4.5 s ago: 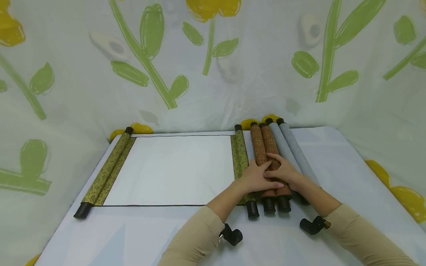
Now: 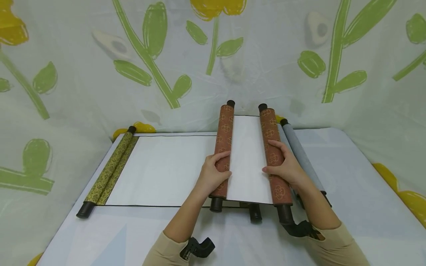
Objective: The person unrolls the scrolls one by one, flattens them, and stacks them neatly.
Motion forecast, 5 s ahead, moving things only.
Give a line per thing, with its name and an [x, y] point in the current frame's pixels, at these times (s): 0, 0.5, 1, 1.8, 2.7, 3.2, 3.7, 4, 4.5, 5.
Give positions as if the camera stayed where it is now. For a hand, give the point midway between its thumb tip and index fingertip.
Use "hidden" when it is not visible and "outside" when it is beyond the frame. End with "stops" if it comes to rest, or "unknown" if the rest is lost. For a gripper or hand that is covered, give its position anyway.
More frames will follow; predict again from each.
red-brown patterned scroll: [248, 157] [247, 155] [249, 155] [246, 155] [241, 156] [240, 156] [238, 156] [236, 156] stops
left hand: [229, 163] [225, 161] [229, 162] [218, 159] [207, 162] [207, 164] [201, 164] [197, 162] [193, 164] [188, 162]
right hand: [266, 155] [270, 152] [266, 155] [272, 152] [273, 151] [269, 151] [272, 153] [273, 151] [269, 152] [275, 151]

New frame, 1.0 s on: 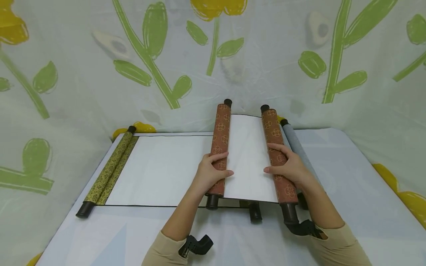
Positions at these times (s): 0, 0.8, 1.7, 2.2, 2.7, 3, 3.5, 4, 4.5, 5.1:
red-brown patterned scroll: [249, 155] [246, 156] [241, 157] [240, 156] [238, 157] [236, 156] [236, 156] [233, 157] stops
left hand: [229, 162] [219, 160] [207, 162] [207, 164] [201, 164] [197, 162] [193, 164] [188, 162] [186, 163] [181, 163]
right hand: [266, 156] [272, 152] [273, 152] [269, 152] [272, 153] [274, 152] [269, 152] [275, 152] stops

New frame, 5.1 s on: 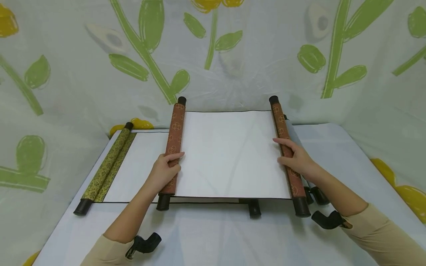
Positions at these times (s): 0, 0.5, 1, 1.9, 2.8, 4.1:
red-brown patterned scroll: [230, 153] [230, 152] [229, 152] [226, 152] [223, 151] [216, 153]
left hand: [179, 160] [177, 160] [172, 158] [167, 157] [160, 157] [148, 157]
right hand: [275, 149] [275, 149] [281, 146] stops

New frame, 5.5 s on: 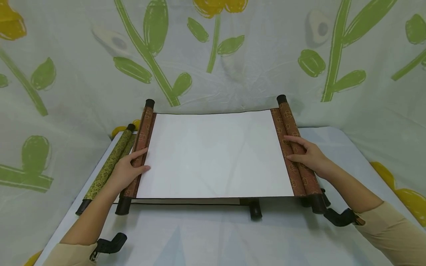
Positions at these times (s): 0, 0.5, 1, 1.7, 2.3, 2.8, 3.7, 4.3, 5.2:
red-brown patterned scroll: [214, 154] [213, 153] [209, 155] [199, 157] [192, 162] stops
left hand: [147, 158] [141, 156] [133, 157] [122, 156] [119, 162] [118, 165] [120, 164] [131, 151] [162, 143]

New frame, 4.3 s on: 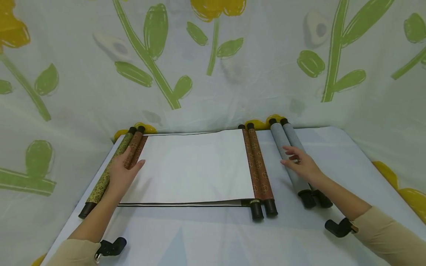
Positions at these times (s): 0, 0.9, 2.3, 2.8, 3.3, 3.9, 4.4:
left hand: [133, 154] [163, 145] [236, 141] [260, 142] [280, 152] [292, 160] [297, 163]
right hand: [282, 154] [301, 154] [298, 156] stops

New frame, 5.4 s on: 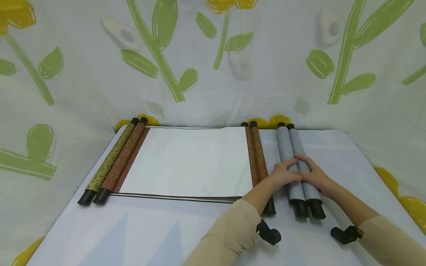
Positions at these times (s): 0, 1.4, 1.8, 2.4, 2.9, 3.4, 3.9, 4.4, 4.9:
gray-blue scroll: [296, 164] [292, 162] [287, 162] [272, 161] [259, 163] [255, 163] [252, 165] stops
left hand: [300, 170] [301, 170] [298, 170] [282, 170] [264, 168] [253, 164] [249, 165] [238, 167] [240, 166]
right hand: [294, 164] [290, 158] [284, 157] [268, 157] [257, 158] [255, 156] [253, 158] [260, 158] [255, 158]

